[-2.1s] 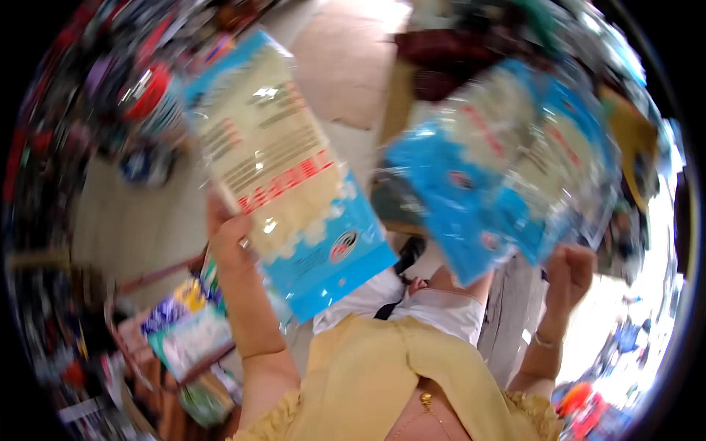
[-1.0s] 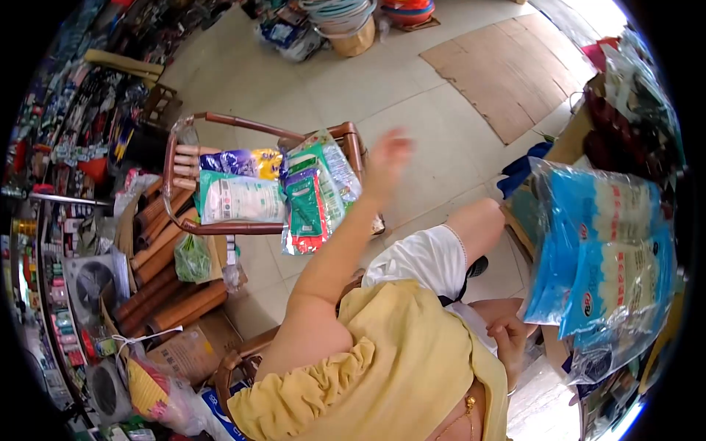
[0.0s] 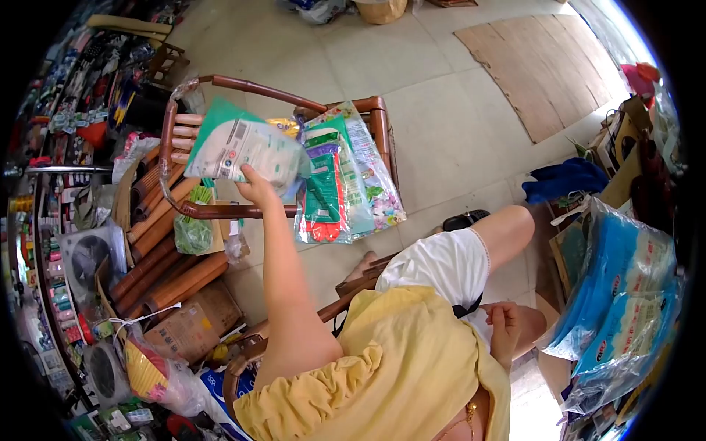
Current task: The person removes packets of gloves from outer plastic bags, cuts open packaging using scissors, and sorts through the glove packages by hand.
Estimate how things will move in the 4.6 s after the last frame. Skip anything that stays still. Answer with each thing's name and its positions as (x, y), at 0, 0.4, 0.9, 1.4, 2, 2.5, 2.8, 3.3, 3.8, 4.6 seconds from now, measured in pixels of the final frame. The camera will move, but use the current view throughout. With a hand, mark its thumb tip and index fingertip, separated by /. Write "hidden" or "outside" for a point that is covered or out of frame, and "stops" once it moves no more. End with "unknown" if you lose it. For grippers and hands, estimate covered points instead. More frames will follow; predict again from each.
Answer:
green packet of yellow gloves: (248, 149) (452, 189) (536, 225) (474, 236) (490, 243) (488, 243) (494, 245) (489, 230) (492, 232) (498, 237)
green packet of yellow gloves: (336, 143) (336, 143) (336, 143) (336, 143) (336, 143) (336, 143) (336, 143) (336, 143) (336, 143) (424, 199)
green packet of red gloves: (323, 196) (323, 196) (323, 196) (323, 196) (323, 196) (323, 196) (323, 196) (323, 196) (322, 182) (357, 212)
left hand: (243, 165)/(239, 162) (427, 170)/(421, 151) (487, 219)/(493, 198) (434, 227)/(443, 203) (444, 239)/(457, 219) (449, 240)/(462, 223) (456, 254)/(481, 257) (378, 200)/(369, 181) (351, 190)/(342, 183) (390, 198)/(412, 177)
right hand: (497, 307)/(493, 307) (469, 267)/(486, 232) (470, 230)/(494, 170) (527, 202)/(526, 184) (495, 207)/(496, 198) (498, 210)/(490, 206) (527, 217)/(493, 211) (504, 242)/(504, 222) unknown

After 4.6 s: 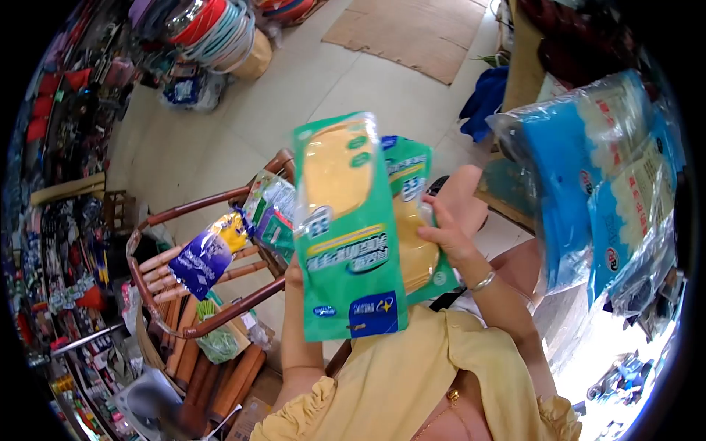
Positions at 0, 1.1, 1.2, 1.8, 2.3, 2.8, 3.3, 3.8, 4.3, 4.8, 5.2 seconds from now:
green packet of yellow gloves: (417, 226) (442, 201) (445, 202) (445, 194) (442, 242) (413, 210) (430, 207) (420, 240) (629, 314) (598, 369) (609, 347)
green packet of yellow gloves: (347, 226) (324, 216) (320, 218) (313, 210) (417, 166) (384, 181) (403, 184) (381, 213) (618, 268) (598, 356) (607, 331)
left hand: (305, 253)/(317, 220) (296, 248)/(297, 210) (295, 249)/(295, 212) (292, 204)/(300, 210) (435, 174)/(447, 168) (372, 179)/(389, 166) (372, 210)/(381, 190) (366, 248)/(363, 197) (618, 155)/(616, 134) (650, 194)/(638, 153) (649, 176)/(642, 148)
right hand: (418, 229)/(418, 199) (460, 222)/(462, 188) (462, 220)/(463, 189) (456, 214)/(456, 193) (436, 233)/(433, 205) (459, 245)/(452, 215) (466, 228)/(479, 189) (462, 299)/(467, 256) (595, 359)/(606, 352) (583, 385)/(594, 374) (592, 367)/(602, 355)

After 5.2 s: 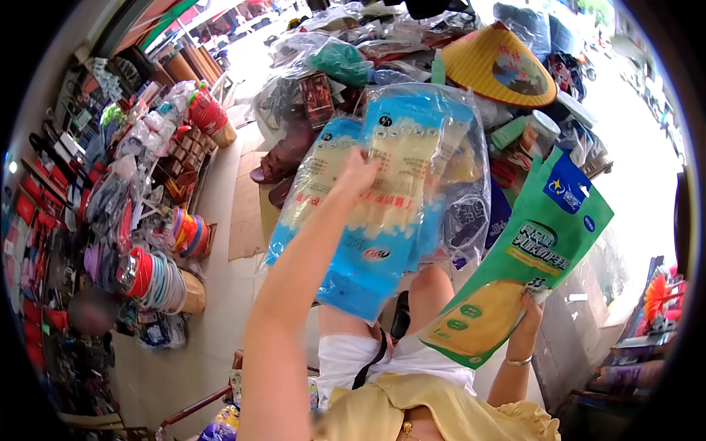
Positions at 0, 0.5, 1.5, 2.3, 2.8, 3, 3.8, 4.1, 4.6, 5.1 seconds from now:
blue and cream glove packet: (386, 193) (352, 181) (321, 197) stops
clear plastic bag of blue glove packets: (452, 176) (452, 176) (423, 165) (419, 165) (419, 165) (417, 165) (433, 156) (441, 159) (454, 164) (454, 164)
green packet of yellow gloves: (521, 265) (522, 275) (533, 282) (522, 279) (535, 226) (548, 217) (459, 280) (488, 210) (343, 188) (380, 150)
green packet of yellow gloves: (510, 259) (512, 271) (520, 275) (512, 277) (532, 224) (545, 215) (452, 288) (448, 205) (326, 188) (372, 149)
left hand: (380, 162)/(365, 157) (337, 154)/(320, 144) (450, 218)/(439, 208) (430, 204)/(428, 202) (427, 218)/(440, 190) (425, 218)/(436, 191) (425, 239)/(438, 227) (378, 233)/(394, 205) (292, 223)/(291, 196) (329, 156)/(337, 118)
right hand: (523, 296)/(527, 275) (534, 301)/(534, 283) (536, 314)/(540, 289) (538, 301)/(536, 275) (559, 236)/(558, 218) (568, 232)/(573, 218) (486, 290)/(479, 278) (504, 184)/(497, 173) (398, 151)/(391, 143) (506, 177)/(508, 164)

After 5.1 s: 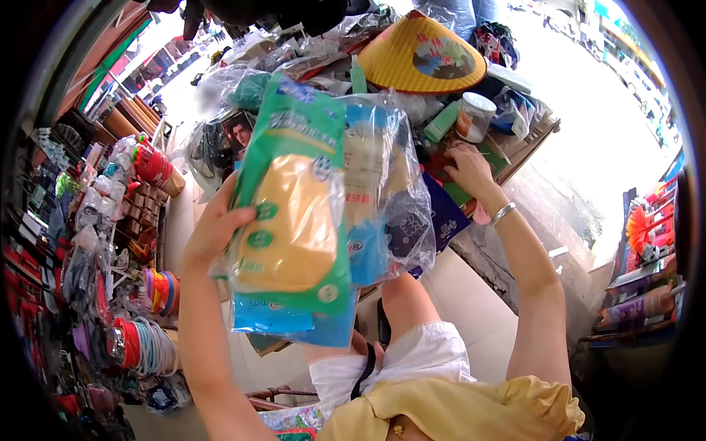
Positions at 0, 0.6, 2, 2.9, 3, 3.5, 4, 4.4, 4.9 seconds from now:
clear plastic bag of blue glove packets: (381, 187) (381, 187) (340, 196) (335, 201) (337, 201) (332, 202) (323, 199) (315, 198) (320, 194)
green packet of yellow gloves: (295, 198) (432, 95) (424, 118) stops
green packet of yellow gloves: (287, 198) (425, 93) (414, 121) stops
red-handled scissors: (443, 163) (477, 182) (441, 252) (430, 276) (421, 276) (403, 282) (377, 286) (362, 286) (356, 284)
left hand: (250, 213)/(252, 168) (406, 87)/(401, 59) (373, 266)/(376, 258) (401, 269)/(400, 263) (404, 270)/(403, 264) (404, 267)/(403, 260) (399, 256)/(397, 249) (389, 243)/(388, 236) (382, 228)/(379, 221)
right hand: (448, 171)/(447, 156) (487, 197)/(484, 182) (467, 260)/(442, 236) (442, 276)/(432, 262) (431, 280)/(423, 263) (416, 283)/(412, 264) (390, 284)/(379, 270) (379, 281)/(371, 273) (370, 275)/(363, 269)

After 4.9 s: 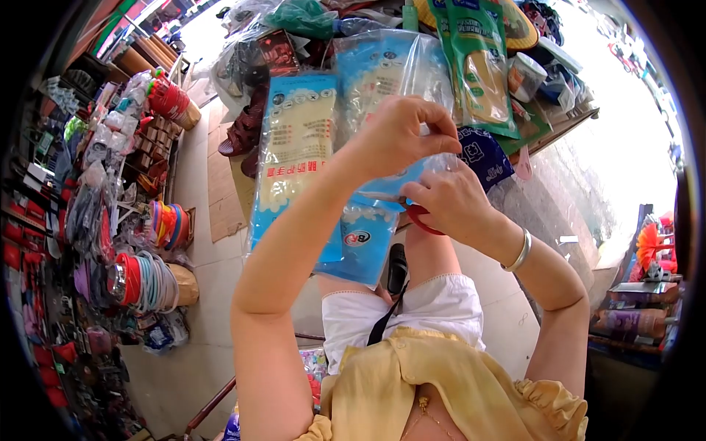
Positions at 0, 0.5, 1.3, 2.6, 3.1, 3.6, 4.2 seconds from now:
clear plastic bag of blue glove packets: (392, 97) (410, 116) (431, 112) (408, 100) (386, 100) (383, 104) (389, 116)
green packet of yellow gloves: (478, 64) (478, 64) (478, 64) (483, 60) (467, 59) (486, 38) (496, 224)
green packet of yellow gloves: (468, 64) (468, 64) (468, 64) (472, 58) (457, 57) (476, 34) (479, 255)
red-handled scissors: (410, 206) (498, 211) (524, 194) (538, 115) stops
left hand: (450, 147)/(448, 139) (419, 131)/(412, 127) (418, 134)/(412, 128) (384, 181)/(388, 165) (373, 186)/(381, 169) (372, 187)/(378, 169) (362, 157)/(373, 157)
right hand: (419, 202)/(414, 194) (491, 237)/(501, 195) (523, 202)/(503, 188) (492, 83)/(504, 74) (474, 66)/(485, 70) (519, 50)/(513, 27) (508, 221)/(524, 223)

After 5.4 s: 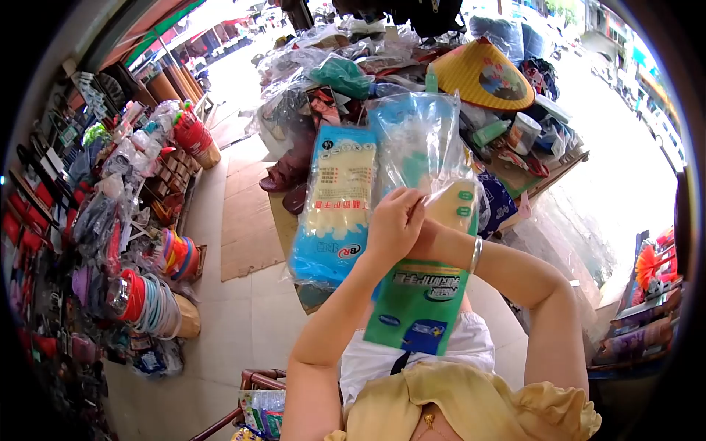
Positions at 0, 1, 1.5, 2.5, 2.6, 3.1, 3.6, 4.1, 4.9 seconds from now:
blue and cream glove packet: (338, 202) (338, 202) (338, 202) (338, 202) (338, 202) (341, 212) (366, 214) (392, 226) (361, 229)
clear plastic bag of blue glove packets: (419, 165) (420, 159) (426, 165) (440, 159) stops
green packet of yellow gloves: (428, 270) (447, 218) (445, 212) (454, 152) (455, 158) (449, 161) stops
green packet of yellow gloves: (424, 270) (445, 215) (446, 211) (454, 151) (456, 157) stops
left hand: (421, 203)/(423, 198) (432, 253)/(431, 241) (424, 244)/(415, 228) (466, 230)/(471, 216) (461, 245)/(467, 227) (325, 220)/(297, 194) (357, 228)/(352, 207) (386, 256)/(383, 229) (344, 235)/(313, 203)
right hand: (393, 258)/(381, 249) (526, 263)/(490, 247) (473, 274)/(467, 267) (495, 206)/(509, 176) (496, 216)/(499, 188) (501, 231)/(499, 225) (417, 280)/(417, 244) (414, 275)/(422, 239) (398, 265)/(393, 228)

